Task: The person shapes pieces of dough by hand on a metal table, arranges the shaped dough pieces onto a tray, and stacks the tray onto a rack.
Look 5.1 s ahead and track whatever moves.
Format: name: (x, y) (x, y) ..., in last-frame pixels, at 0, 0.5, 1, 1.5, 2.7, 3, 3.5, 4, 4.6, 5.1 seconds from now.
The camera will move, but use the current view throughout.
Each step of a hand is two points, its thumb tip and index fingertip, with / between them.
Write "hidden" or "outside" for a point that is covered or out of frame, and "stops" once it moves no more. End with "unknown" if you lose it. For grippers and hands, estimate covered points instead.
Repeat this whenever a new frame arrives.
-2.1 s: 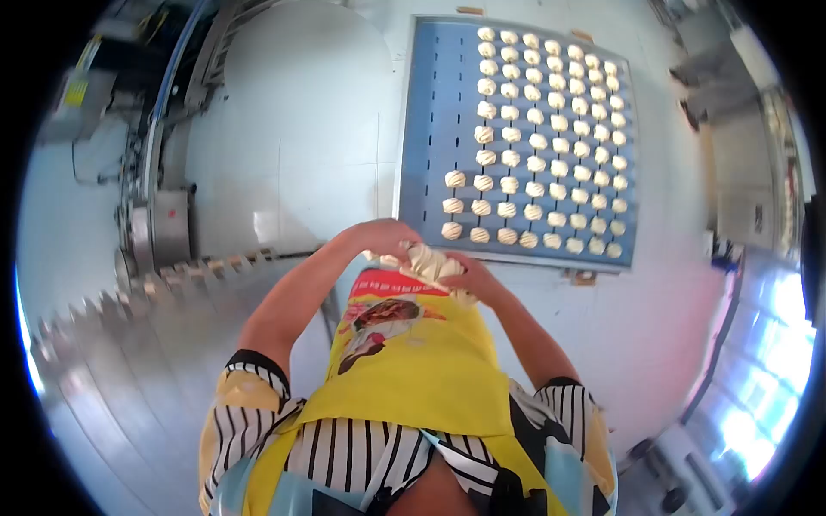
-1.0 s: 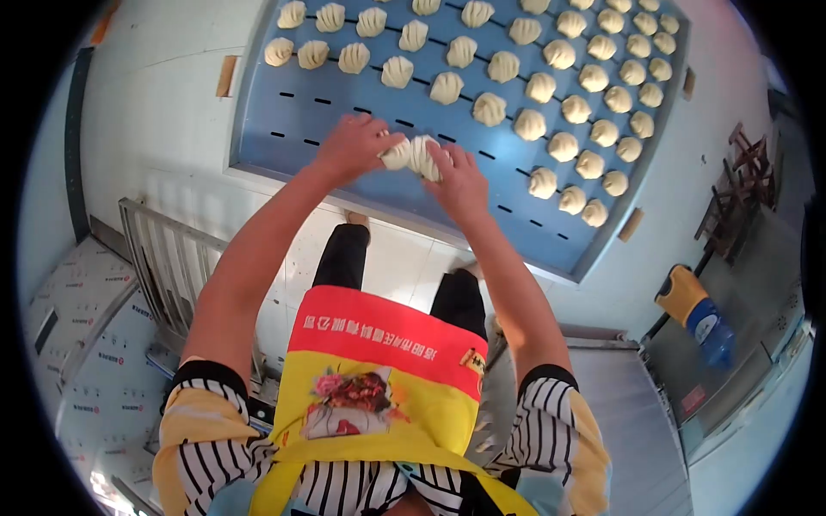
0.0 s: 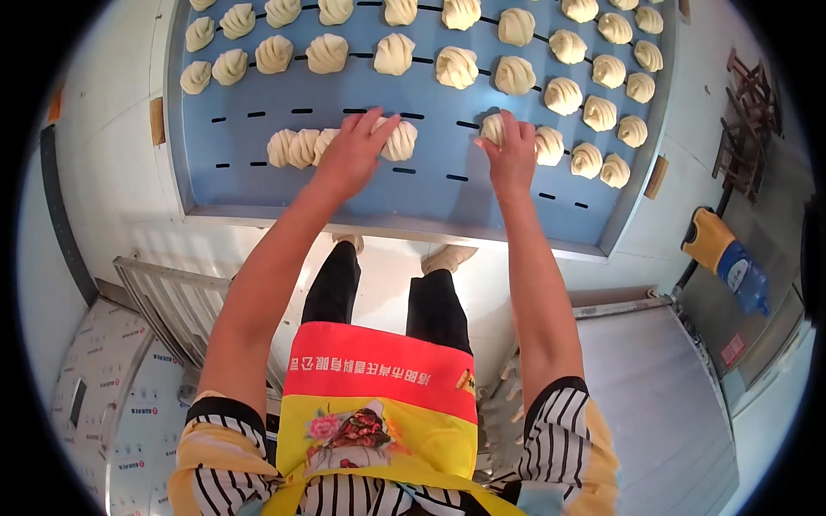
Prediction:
twisted dough bun: (400, 139) (428, 127) (432, 119) stops
twisted dough bun: (372, 132) (376, 121) (382, 116) stops
twisted dough bun: (328, 146) (328, 146) (328, 146) (322, 113) (268, 116) (268, 116) (318, 111) (314, 113) (326, 117) (326, 117)
twisted dough bun: (305, 147) (305, 147) (305, 147) (280, 118) (242, 115) (240, 115) (276, 110) (265, 112) (273, 118) (273, 118)
twisted dough bun: (281, 147) (281, 147) (281, 147) (254, 117) hidden hidden (232, 119) stops
left hand: (378, 161)/(398, 121) (380, 139)/(389, 98) (289, 171)/(294, 121) (267, 135)/(267, 97) (233, 134)/(236, 103) (232, 140)/(231, 104) (269, 126)/(267, 95) (269, 136)/(262, 96) (343, 288)/(341, 244) (463, 299)/(436, 258)
right hand: (478, 145)/(503, 113) (419, 144)/(427, 106) (334, 167)/(327, 112) (329, 126)/(316, 88) (269, 133)/(262, 99) (270, 134)/(262, 98) (311, 131)/(319, 89) (304, 136)/(317, 89) (508, 393)/(536, 371) (627, 361)/(642, 351)

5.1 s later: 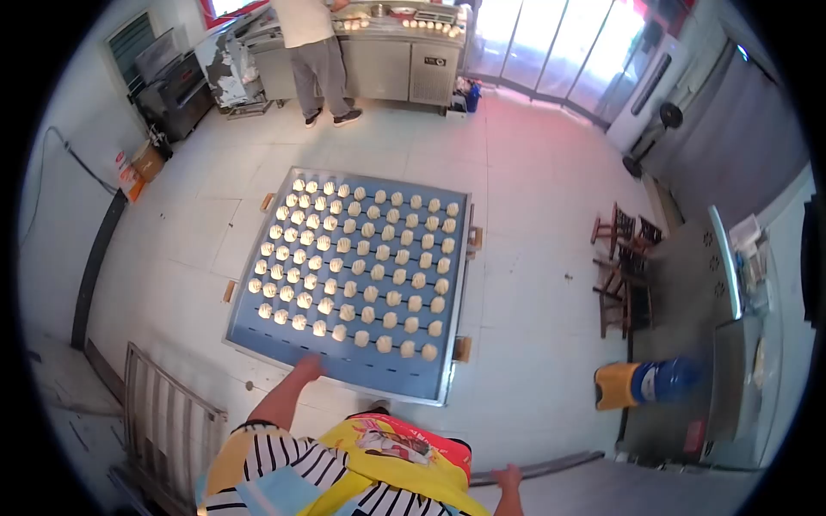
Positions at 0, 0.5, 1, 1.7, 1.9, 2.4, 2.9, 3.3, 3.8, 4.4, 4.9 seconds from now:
left hand: (326, 374)/(319, 358) (525, 342)/(521, 329) (471, 311)/(454, 320) (494, 179)/(487, 184) (463, 145)/(458, 150) (452, 49)/(446, 49) (418, 25)/(415, 27) (409, 14)/(407, 14) (396, 14)/(392, 15) (373, 19)/(370, 18) (331, 23)/(328, 22)
right hand: (490, 471)/(509, 465) (599, 414)/(608, 403) (601, 296)/(600, 288) (553, 124)/(549, 123) (516, 91)/(513, 92) (460, 53)/(457, 51) (417, 25)/(415, 25) (405, 19)/(404, 19) (383, 18)/(383, 17) (357, 24)/(358, 21) (349, 24)/(349, 19)

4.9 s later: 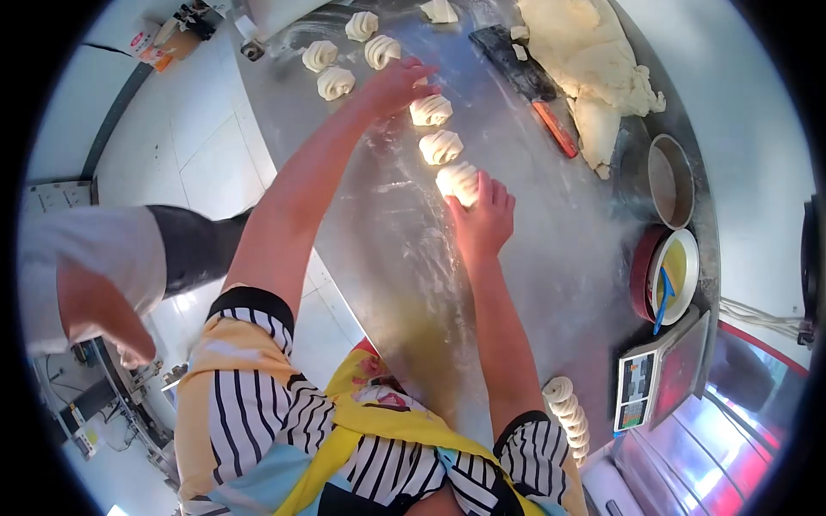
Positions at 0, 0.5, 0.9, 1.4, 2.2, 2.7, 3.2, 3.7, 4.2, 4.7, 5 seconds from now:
bunch of twisted dough buns: (441, 146) (441, 156) (441, 225) (442, 225) (395, 315) (384, 488) outside outside outside outside outside
pair of twisted dough buns: (328, 70) (328, 70) (336, 73) (370, 120) hidden hidden hidden hidden hidden hidden hidden
cluster of twisted dough buns: hidden hidden hidden hidden hidden hidden hidden hidden hidden outside (509, 491)
left hand: (432, 93)/(436, 67) (418, 156)/(449, 122) (354, 83)/(350, 43) (359, 147)/(376, 102) (365, 326)/(398, 305) (368, 501)/(381, 481) outside outside outside outside outside
right hand: (448, 203)/(481, 172) (443, 188)/(463, 146) (460, 270)/(479, 233) (461, 269)/(480, 232) (434, 350)/(423, 302) (410, 494)/(398, 480) outside outside outside outside (504, 496)/(519, 487)

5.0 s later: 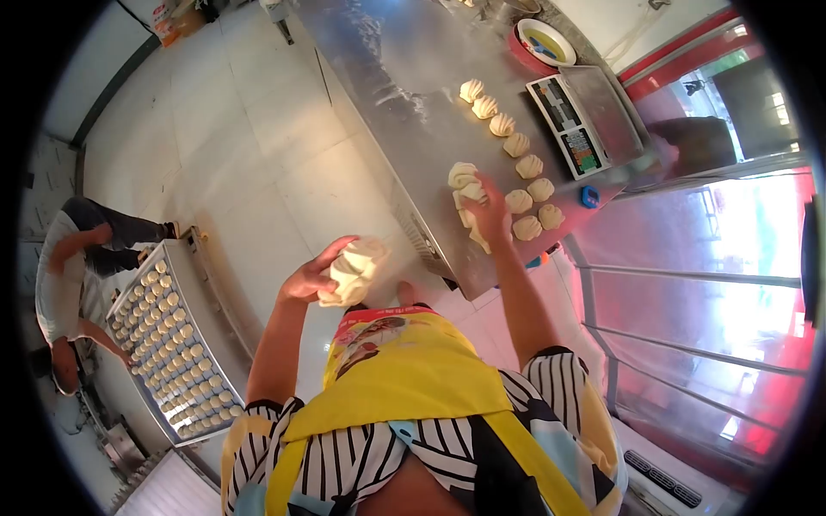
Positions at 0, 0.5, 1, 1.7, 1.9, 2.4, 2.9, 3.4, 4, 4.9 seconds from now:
bunch of twisted dough buns: (354, 271) (298, 240) (321, 160) (316, 77) (278, 72) (242, 40) (274, 12) (287, 88) (191, 261) (278, 507)
pair of twisted dough buns: outside outside outside outside outside outside (394, 76) (436, 137) (417, 162) hidden
left hand: (333, 289)/(359, 239) (276, 257)/(299, 215) (300, 172)/(326, 142) (289, 86)/(321, 66) (258, 81)/(277, 64) (232, 44)/(237, 37) (282, 13)/(290, 5) (302, 95)/(300, 94) (170, 271)/(186, 224) (282, 514)/(265, 491)
right hand: (464, 204)/(475, 175) (475, 126)/(481, 81) (469, 100)/(470, 79) (411, 43)/(431, 22) outside outside (381, 67)/(400, 56) (426, 134)/(445, 117) (404, 164)/(419, 136) (268, 506)/(265, 510)

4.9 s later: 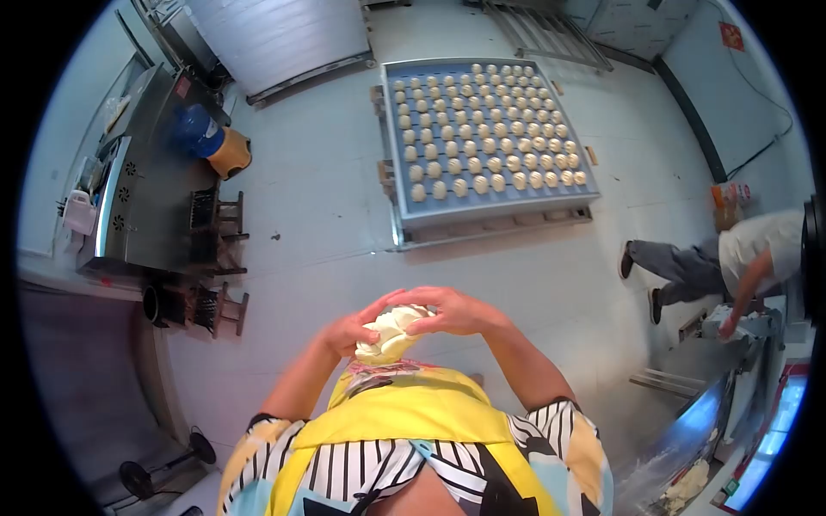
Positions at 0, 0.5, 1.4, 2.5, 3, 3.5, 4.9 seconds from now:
bunch of twisted dough buns: (391, 333) (271, 151) outside (469, 3) (487, 29) (464, 44) hidden
twisted dough bun: hidden (292, 141) (379, 50) (449, 50) (461, 66) stops
left hand: (379, 338)/(405, 299) (263, 145)/(282, 146) outside (474, 0)/(472, 11) (488, 26)/(487, 36) (463, 40)/(465, 49) (444, 63)/(445, 68)
right hand: (410, 332)/(389, 304) (284, 139)/(286, 134) (377, 42)/(385, 48) (449, 43)/(451, 50) (462, 60)/(463, 67) (455, 49)/(454, 58) (432, 65)/(435, 68)

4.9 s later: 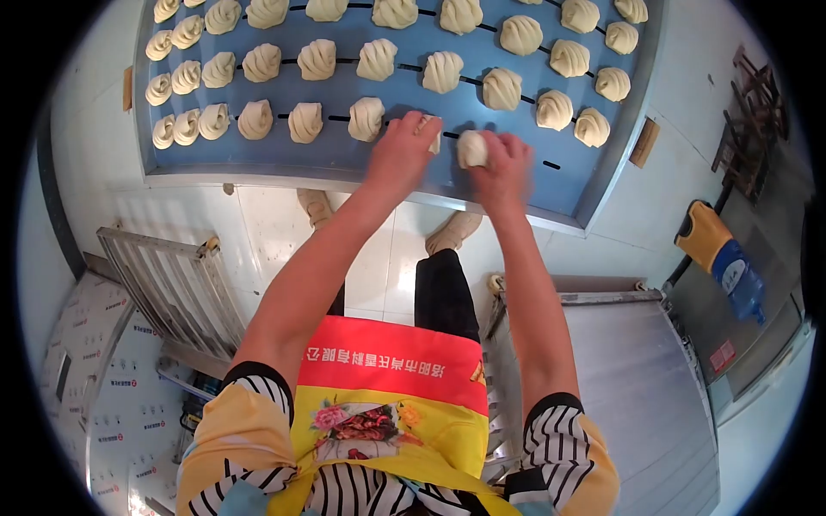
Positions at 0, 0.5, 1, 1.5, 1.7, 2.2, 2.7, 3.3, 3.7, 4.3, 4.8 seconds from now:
twisted dough bun: (472, 150) (492, 151) (486, 151) (481, 150) (482, 147) (485, 146) (485, 146) (485, 146) hidden hidden hidden
twisted dough bun: hidden (508, 167) (533, 159) (535, 159) (535, 159) (533, 160) (531, 158) (531, 158) hidden hidden hidden
left hand: (426, 156)/(438, 124) (491, 174)/(519, 142) (492, 161)/(513, 141) (424, 158)/(439, 116) (425, 149)/(439, 112) (464, 164)/(494, 129) (474, 213)/(496, 164) (459, 281)/(423, 243) (746, 220)/(736, 202) unknown
right hand: (472, 164)/(481, 133) (486, 178)/(507, 143) (519, 172)/(545, 139) (475, 168)/(491, 128) (479, 163)/(492, 127) (520, 182)/(548, 143) (518, 195)/(548, 146) (638, 354)/(653, 334) (754, 274)/(759, 263) unknown

